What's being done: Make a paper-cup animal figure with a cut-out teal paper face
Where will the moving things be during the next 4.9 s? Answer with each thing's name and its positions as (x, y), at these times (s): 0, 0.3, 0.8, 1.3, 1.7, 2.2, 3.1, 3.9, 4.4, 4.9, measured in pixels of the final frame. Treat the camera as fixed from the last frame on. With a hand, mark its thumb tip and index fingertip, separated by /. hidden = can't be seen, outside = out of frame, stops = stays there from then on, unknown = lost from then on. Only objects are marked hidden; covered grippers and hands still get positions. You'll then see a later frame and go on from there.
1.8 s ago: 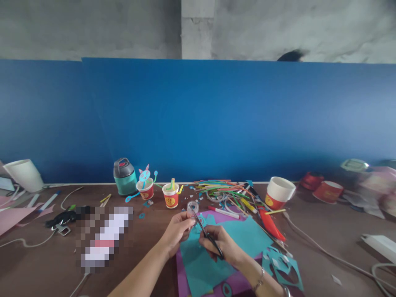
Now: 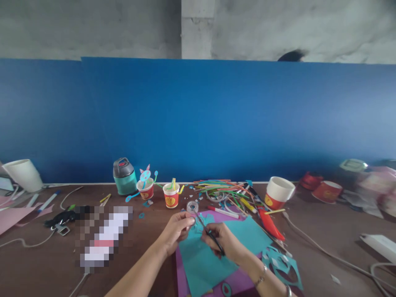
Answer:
black-handled scissors: (208, 231) (212, 220) (203, 219) (199, 215) (210, 213) (202, 223) (199, 227) stops
small teal paper cutout: hidden hidden hidden hidden (199, 220) (187, 209) stops
left hand: (195, 220)/(189, 224) (189, 223)/(186, 220) (188, 211)/(194, 217) (193, 220)/(193, 216) (195, 214)/(192, 214) (185, 209)/(183, 218) (190, 212)/(188, 222) (194, 215)/(190, 222) (192, 214)/(188, 224) (191, 213)/(187, 223)
right hand: (201, 235)/(205, 238) (212, 226)/(209, 217) (210, 229)/(202, 217) (204, 224)/(199, 213) (202, 215)/(202, 209) (193, 226)/(195, 229) (188, 230)/(192, 235) stops

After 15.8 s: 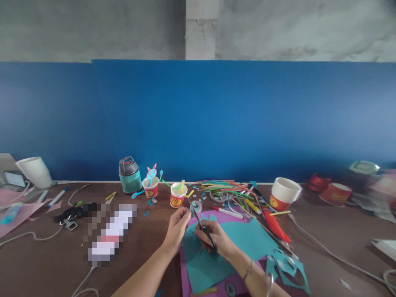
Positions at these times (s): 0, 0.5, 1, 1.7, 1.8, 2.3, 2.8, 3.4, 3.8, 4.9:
black-handled scissors: (202, 227) (202, 227) (202, 227) (203, 227) (203, 227) (202, 228) (214, 215) (207, 219) (215, 212) (206, 223)
small teal paper cutout: (191, 210) (191, 211) (191, 211) (190, 211) (190, 211) (190, 211) (186, 214) (190, 219) (190, 222) hidden
teal paper animal face: hidden hidden hidden hidden hidden hidden (201, 229) (201, 229) (201, 229) (193, 206)
left hand: (193, 212)/(189, 220) (194, 213)/(190, 221) (193, 211)/(189, 220) (193, 212)/(189, 220) (193, 212)/(189, 220) (193, 212)/(188, 220) (188, 212)/(184, 219) (192, 220)/(192, 213) (202, 222)/(198, 216) (197, 213)/(195, 223)
right hand: (192, 232)/(198, 236) (193, 232)/(198, 236) (192, 233)/(199, 237) (192, 233)/(199, 239) (192, 233)/(200, 238) (192, 234)/(199, 239) (204, 216)/(206, 220) (210, 231)/(206, 219) (209, 217)/(210, 211) (195, 228)/(196, 226)

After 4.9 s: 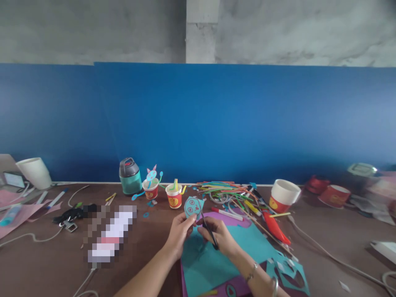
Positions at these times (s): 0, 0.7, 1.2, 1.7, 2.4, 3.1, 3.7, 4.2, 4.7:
teal paper animal face: (194, 207) (193, 209) (195, 212) (194, 212) (194, 213) (192, 215) (192, 216) stops
left hand: (198, 214)/(195, 225) (198, 213)/(197, 220) (198, 215)/(198, 218) (196, 213)/(198, 215) (195, 213)/(198, 215) (195, 213)/(197, 215) (195, 214)/(196, 217) (195, 212)/(196, 219) (194, 212)/(193, 218)
right hand: (196, 230)/(197, 228) (197, 225)/(200, 232) (197, 227)/(203, 234) (196, 226)/(203, 233) (195, 228)/(203, 234) (194, 230)/(202, 235) (195, 231)/(202, 236) stops

